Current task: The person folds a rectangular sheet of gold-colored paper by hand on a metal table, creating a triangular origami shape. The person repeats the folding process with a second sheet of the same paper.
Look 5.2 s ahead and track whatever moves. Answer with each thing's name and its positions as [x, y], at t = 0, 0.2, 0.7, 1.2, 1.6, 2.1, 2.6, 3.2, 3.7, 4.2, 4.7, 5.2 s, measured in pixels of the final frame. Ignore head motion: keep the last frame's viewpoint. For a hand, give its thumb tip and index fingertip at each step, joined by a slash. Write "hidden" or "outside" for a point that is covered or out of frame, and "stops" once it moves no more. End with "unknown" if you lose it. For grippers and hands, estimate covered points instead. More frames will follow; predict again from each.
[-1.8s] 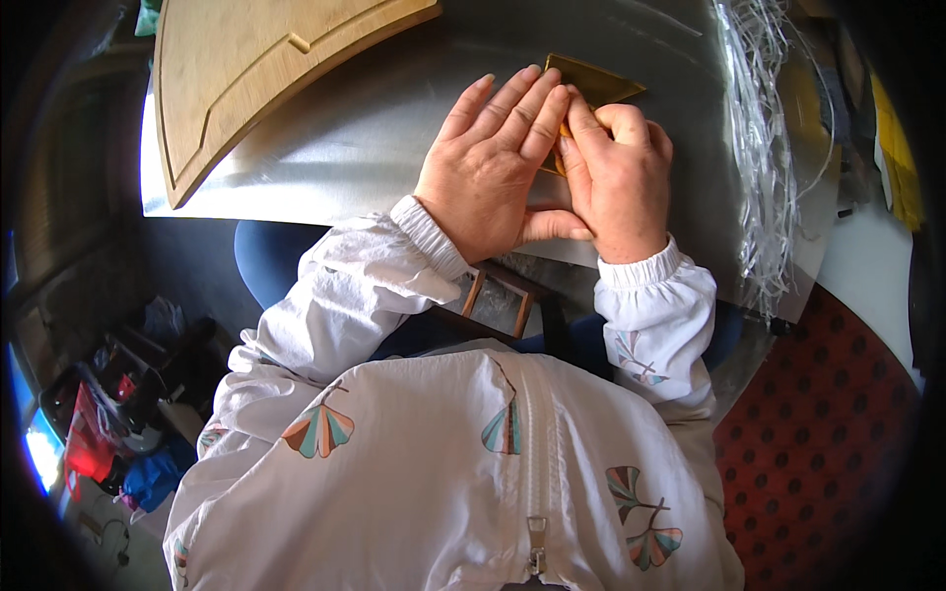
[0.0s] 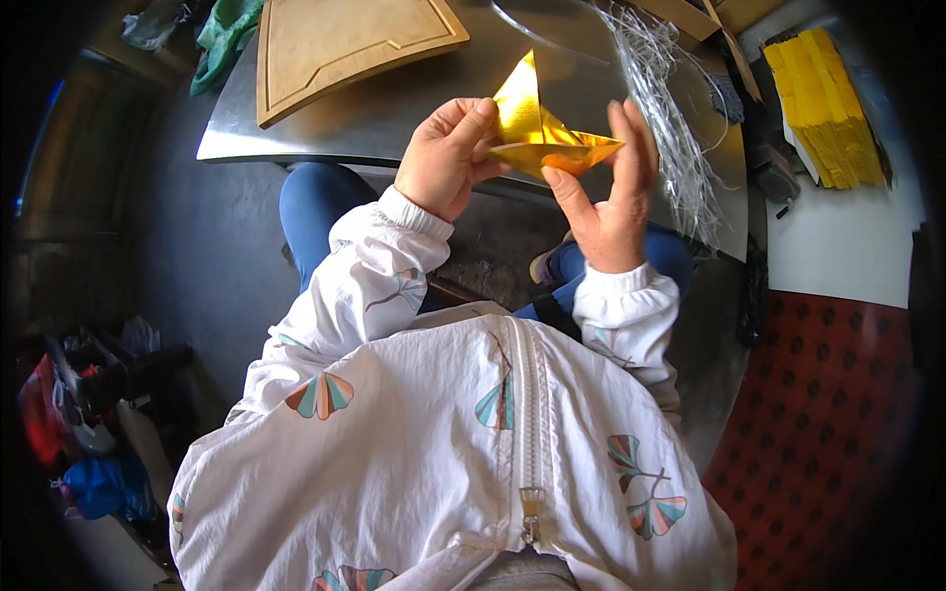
folded gold paper origami: [541, 133] [535, 130] [553, 147] [551, 144] [553, 149] [555, 145] [499, 109] [482, 78] [424, 64] [355, 23] hidden hidden
wooden cutting board: [352, 33] [352, 33] [352, 33] [352, 33] [352, 33] [352, 33] [352, 33] [345, 22] outside outside [353, 22] [349, 41]
left hand: [481, 99]/[497, 113] [486, 101]/[497, 113] [498, 108]/[508, 119] [508, 113]/[515, 126] [525, 125]/[533, 128] [524, 125]/[534, 124] [482, 110]/[478, 105] [347, 93]/[348, 49] outside [291, 3]/outside [332, 104]/[346, 62] [357, 111]/[369, 76]
right hand: [557, 155]/[610, 105] [551, 184]/[571, 122] [574, 166]/[590, 181] [578, 164]/[580, 161] [554, 163]/[570, 153] [559, 170]/[551, 169] [511, 134]/[503, 131] [497, 100]/[500, 108] [449, 69]/[453, 73] [392, 10]/[389, 18] outside outside

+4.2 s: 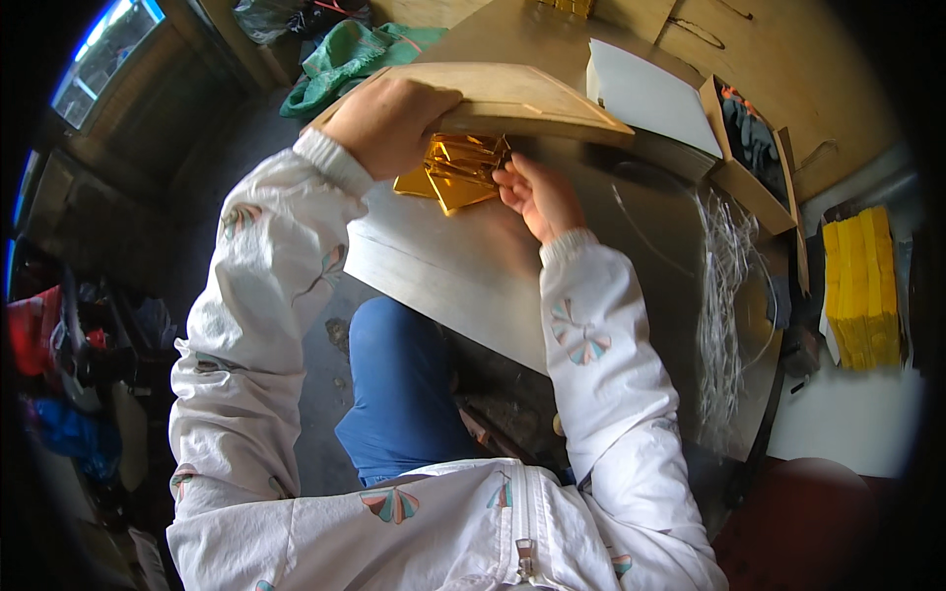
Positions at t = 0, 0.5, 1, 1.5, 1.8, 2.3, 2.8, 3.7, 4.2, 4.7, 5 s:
wooden cutting board: [485, 92] [475, 151] [462, 171] stops
gold paper sheet with white back: [650, 95] [650, 95] [645, 93] [644, 94] [646, 92] [658, 206] [606, 341] [587, 339] [584, 351] stops
left hand: [425, 124]/[458, 99] [433, 249]/[459, 208] [459, 274]/[480, 242] [469, 273]/[488, 250] [470, 275]/[490, 252] [554, 323]/[584, 278] [544, 385]/[561, 386] [542, 301]/[529, 314] [532, 292]/[519, 300] stops
right hand: [517, 158]/[511, 164] [654, 168]/[663, 147] [652, 140]/[659, 122] [650, 140]/[656, 121] [656, 138]/[660, 126] [687, 282]/[683, 275] [653, 425]/[656, 410] [675, 350]/[674, 363] [675, 351]/[673, 369] [682, 356]/[679, 373] [681, 354]/[681, 373]

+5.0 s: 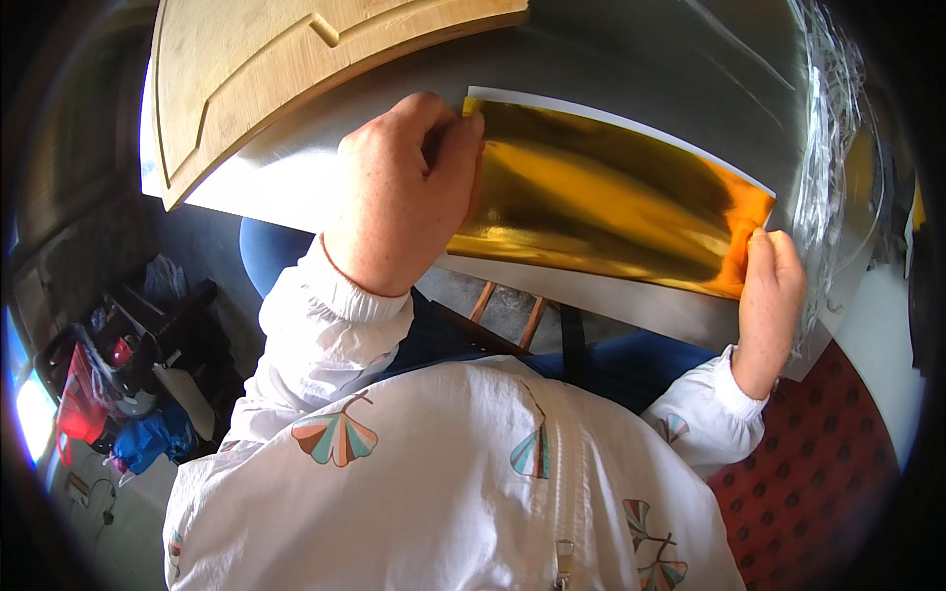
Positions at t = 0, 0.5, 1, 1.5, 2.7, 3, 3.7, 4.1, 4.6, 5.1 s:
gold paper sheet with white back: [609, 192] [620, 188] [622, 190] [621, 188] [623, 187] [624, 186] [623, 187] [625, 185] [625, 186] [628, 197]
left hand: [473, 128]/[460, 146] [495, 118]/[467, 140] [485, 109]/[472, 130] [484, 105]/[475, 121] [495, 102]/[469, 122] [494, 102]/[468, 120] [496, 101]/[462, 121] [495, 100]/[463, 120] [496, 102]/[462, 119] [454, 95]/[436, 102]

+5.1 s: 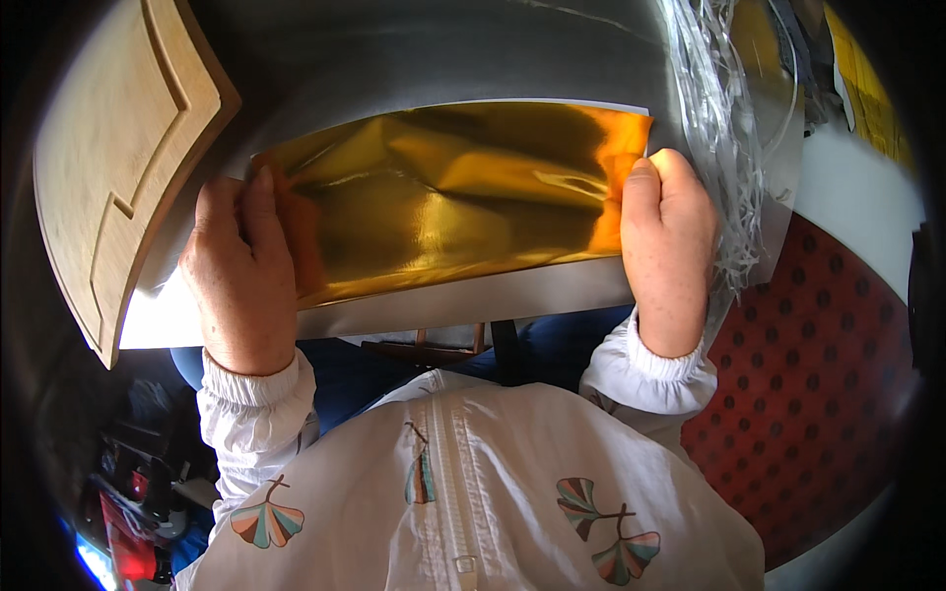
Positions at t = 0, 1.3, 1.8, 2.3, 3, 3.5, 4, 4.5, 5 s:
gold paper sheet with white back: [452, 192] [458, 189] [459, 187] [449, 187] [451, 188] [449, 188] [446, 185] [443, 145] [452, 178]
left hand: [257, 178]/[251, 188] [254, 174]/[250, 190] [263, 169]/[255, 184] [273, 171]/[262, 179] [273, 170]/[257, 189] [275, 166]/[259, 182] [278, 158]/[259, 185] [537, 323]/[528, 193] [454, 342]/[386, 213]
right hand: [640, 165]/[643, 189] [640, 159]/[639, 178] [642, 157]/[652, 157] [585, 144]/[630, 145] [557, 155]/[637, 135] [562, 152]/[595, 116] [523, 165]/[418, 145] [502, 173]/[431, 143] [518, 171]/[424, 146]

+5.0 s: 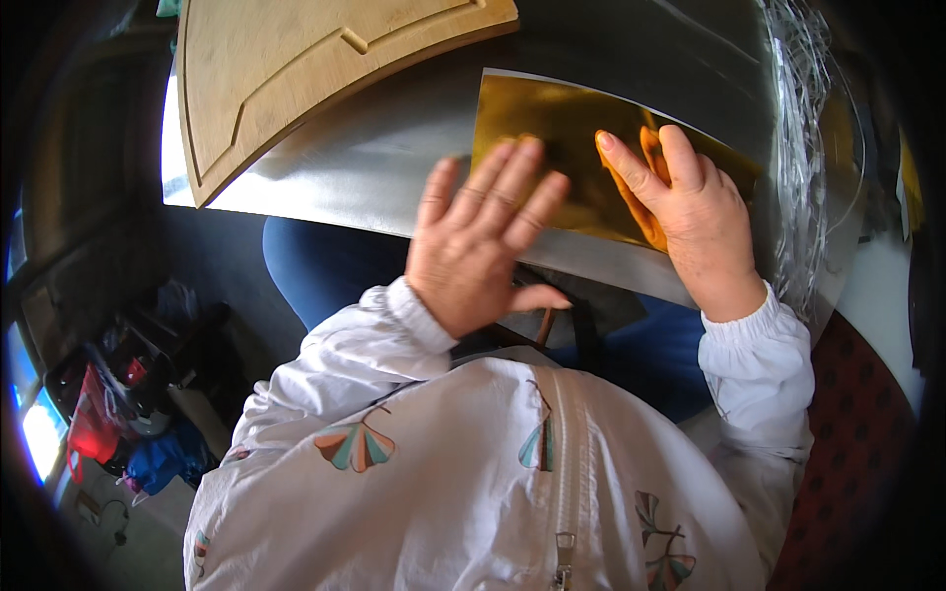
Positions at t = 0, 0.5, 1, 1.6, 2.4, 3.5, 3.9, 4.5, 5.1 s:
gold paper sheet with white back: [612, 165] [616, 160] [616, 171] [622, 174] [624, 161] [606, 192] [613, 186] [631, 169] [622, 170]
left hand: [564, 308]/[551, 174] [627, 260]/[620, 131] [620, 259]/[606, 127] [612, 260]/[604, 124] [620, 245]/[610, 130] [506, 203]/[518, 161] [497, 165]/[509, 123] [512, 173]/[521, 135] [562, 273]/[564, 188]
right hand: [655, 181]/[601, 133] [636, 184]/[630, 170] [631, 185]/[626, 136] [644, 187]/[660, 140] [589, 260]/[641, 185] [594, 240]/[597, 211] [644, 182]/[644, 179] [641, 155]/[649, 153] [646, 152]/[653, 150]

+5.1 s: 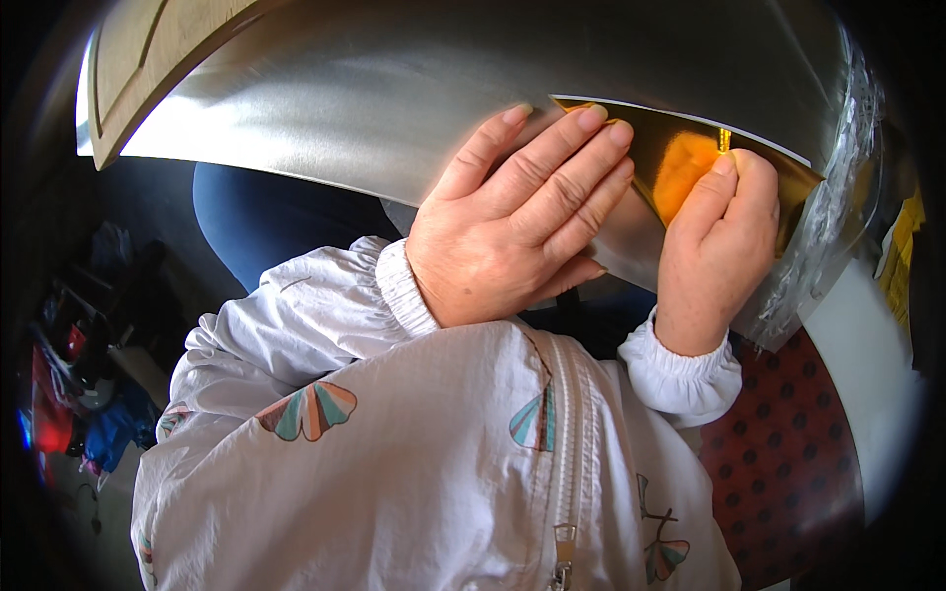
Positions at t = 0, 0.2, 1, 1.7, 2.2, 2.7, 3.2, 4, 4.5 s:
gold paper sheet with white back: [689, 165] [688, 162] [682, 168] [680, 164] [700, 181] [697, 178] [712, 171] [702, 174] [663, 208]
left hand: [585, 260]/[615, 165] [574, 257]/[612, 164] [602, 268]/[600, 153] [603, 259]/[609, 149] [612, 291]/[666, 165] [589, 275]/[675, 166] [572, 247]/[676, 187] [644, 172]/[655, 59] [641, 102]/[706, 99]
right hand: [721, 156]/[723, 153] [718, 156]/[721, 154] [711, 149]/[715, 149] [703, 144]/[715, 150] [722, 191]/[733, 179] [718, 257]/[736, 229] [624, 278]/[683, 243] [557, 230]/[628, 181] [675, 289]/[677, 270]

